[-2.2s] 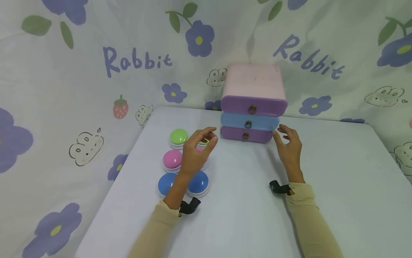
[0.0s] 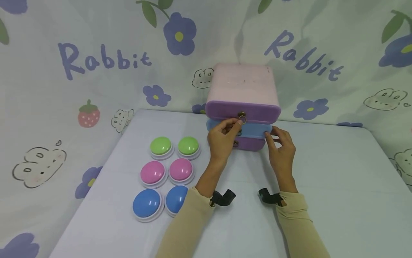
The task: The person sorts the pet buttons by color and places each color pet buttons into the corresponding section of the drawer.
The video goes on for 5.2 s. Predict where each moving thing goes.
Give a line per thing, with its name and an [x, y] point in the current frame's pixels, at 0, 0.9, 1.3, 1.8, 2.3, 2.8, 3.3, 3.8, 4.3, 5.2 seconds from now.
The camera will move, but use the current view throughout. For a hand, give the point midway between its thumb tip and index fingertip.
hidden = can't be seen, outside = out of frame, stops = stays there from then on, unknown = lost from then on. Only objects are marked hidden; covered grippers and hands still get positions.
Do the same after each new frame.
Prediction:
purple drawer: [243, 113] [243, 117] [243, 120] [243, 123] [244, 127] [244, 131] [244, 134] [244, 137] [244, 140] [244, 145]
left hand: [234, 122] [234, 128] [233, 131] [234, 134] [235, 139] [235, 142] [235, 146] [236, 149] [237, 153] [237, 158]

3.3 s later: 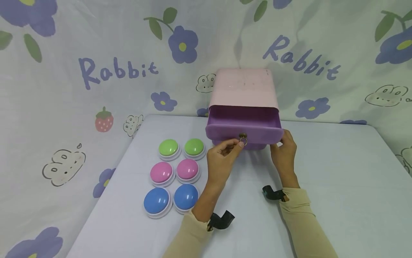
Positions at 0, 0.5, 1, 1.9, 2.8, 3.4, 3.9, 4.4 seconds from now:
purple drawer: [244, 133] [244, 136] [244, 139] [244, 144] stops
left hand: [235, 144] [235, 147] [236, 150] [236, 155] [219, 168] [155, 197] [146, 204] [146, 208]

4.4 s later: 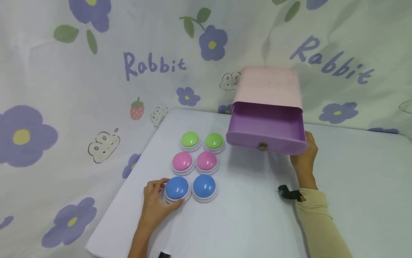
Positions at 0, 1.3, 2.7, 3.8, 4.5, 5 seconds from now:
blue pet button: [177, 189] [225, 124] [250, 129] stops
blue pet button: [205, 187] [205, 187] [205, 187] [204, 186] [205, 183] [209, 159]
left hand: [169, 192] [215, 125] [217, 137] [197, 185] [198, 183] [201, 159]

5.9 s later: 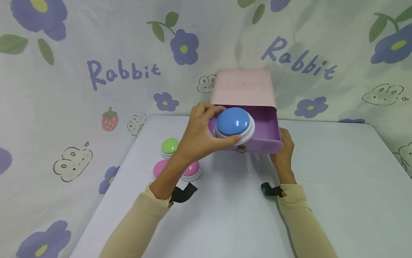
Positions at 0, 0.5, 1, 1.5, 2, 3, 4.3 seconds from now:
purple drawer: [243, 146] [243, 146] [243, 146] [243, 146] [243, 146] [242, 142] [241, 127]
blue pet button: [234, 124] [253, 118] [259, 122] [258, 132] stops
left hand: [226, 125] [245, 119] [252, 119] [234, 140] [232, 154] [233, 147] [233, 132]

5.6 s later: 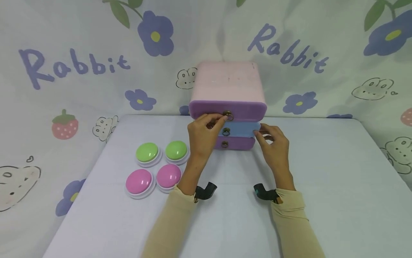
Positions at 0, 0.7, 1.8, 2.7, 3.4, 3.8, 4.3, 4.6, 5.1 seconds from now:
light blue drawer: [227, 130] [227, 130] [227, 129] [226, 130] [226, 136] [226, 142] [225, 150] [225, 154] [224, 163]
left hand: [218, 118] [220, 137] [218, 139] [218, 140] [216, 145] [216, 152] [215, 160] [215, 165] [215, 175]
right hand: [251, 129] [251, 129] [252, 127] [253, 121] stops

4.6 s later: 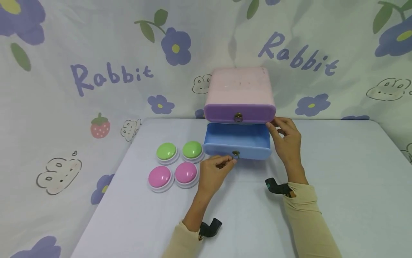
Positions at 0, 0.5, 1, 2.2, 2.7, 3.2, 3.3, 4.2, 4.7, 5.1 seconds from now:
light blue drawer: [237, 152] [236, 160] [236, 166] stops
pink pet button: [160, 178] [160, 178] [160, 178] [158, 178] [160, 167] [185, 151] [187, 150] [216, 141] [221, 154] [221, 154]
left hand: [228, 161] [227, 170] [227, 177] [149, 182] [151, 170] [174, 153] [177, 152] [206, 142] [191, 145] [173, 161]

